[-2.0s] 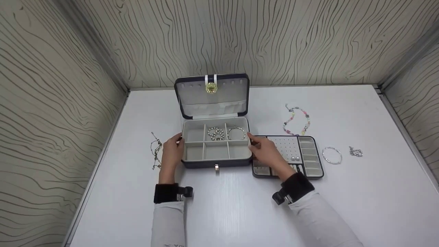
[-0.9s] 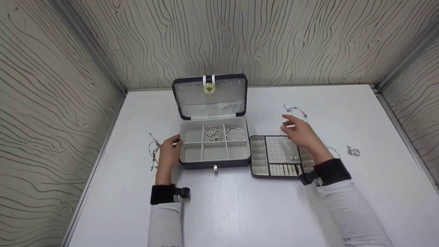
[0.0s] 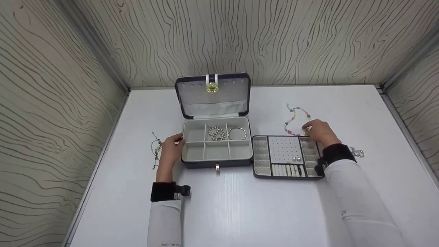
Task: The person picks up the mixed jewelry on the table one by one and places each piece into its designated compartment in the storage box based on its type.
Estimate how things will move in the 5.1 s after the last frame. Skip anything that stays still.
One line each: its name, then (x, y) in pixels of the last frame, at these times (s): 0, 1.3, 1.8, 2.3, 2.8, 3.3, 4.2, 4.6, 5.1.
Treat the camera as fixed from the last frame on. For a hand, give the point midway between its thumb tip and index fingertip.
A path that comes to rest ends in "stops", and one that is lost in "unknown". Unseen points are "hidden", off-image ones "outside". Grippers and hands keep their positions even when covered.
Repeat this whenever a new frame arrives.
colorful bead bracelet: (297, 121) (293, 119) (299, 111) (295, 102) (270, 112) (251, 119) (242, 150) (240, 152) (237, 151)
right hand: (309, 135) (313, 128) (313, 106) (309, 93) (285, 103) (264, 113) (248, 150) (246, 157) (246, 159)

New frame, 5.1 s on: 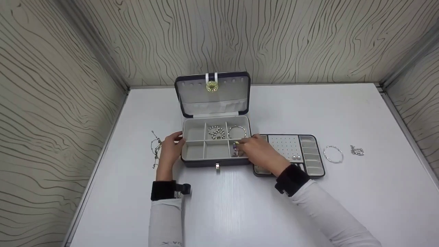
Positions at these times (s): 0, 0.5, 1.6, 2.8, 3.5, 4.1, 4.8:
silver bangle: (333, 154) (333, 154) (331, 152) (332, 151) (301, 134) (240, 148) (221, 146)
right hand: (246, 158) (254, 153) (331, 157) (331, 154) (299, 137) (239, 153) (220, 152)

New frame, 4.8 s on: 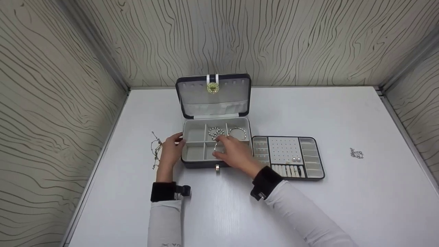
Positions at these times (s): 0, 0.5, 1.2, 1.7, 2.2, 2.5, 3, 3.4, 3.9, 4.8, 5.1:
silver chain: (357, 154) (357, 154) (357, 154) (357, 154) (357, 154) (357, 154) hidden hidden hidden (337, 152) (336, 152)
right hand: (220, 153) (219, 156) (220, 157) (225, 157) (248, 154) (276, 148) (336, 147) (358, 153) (358, 151) (343, 152) (344, 159)

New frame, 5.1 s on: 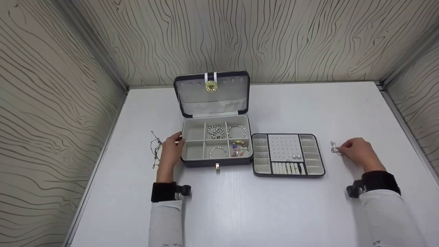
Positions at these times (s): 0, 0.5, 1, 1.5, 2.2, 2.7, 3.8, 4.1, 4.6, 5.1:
silver chain: (336, 149) (340, 146) (338, 144) (340, 137) (329, 133) (322, 129) (287, 113) (277, 112) (257, 111) (243, 107)
right hand: (344, 155) (348, 148) (347, 142) (346, 139) (335, 130) (332, 126) (295, 109) (282, 105) (260, 103) (245, 102)

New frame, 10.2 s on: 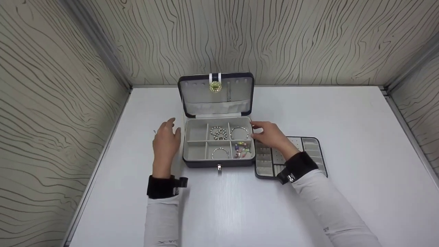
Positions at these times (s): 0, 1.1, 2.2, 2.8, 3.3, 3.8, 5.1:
dark beaded necklace: hidden (158, 149) (161, 142) (159, 143) (160, 147) (157, 143) (165, 118)
left hand: (182, 129) (157, 158) (173, 159) (168, 150) (153, 142) (151, 135) (154, 79)

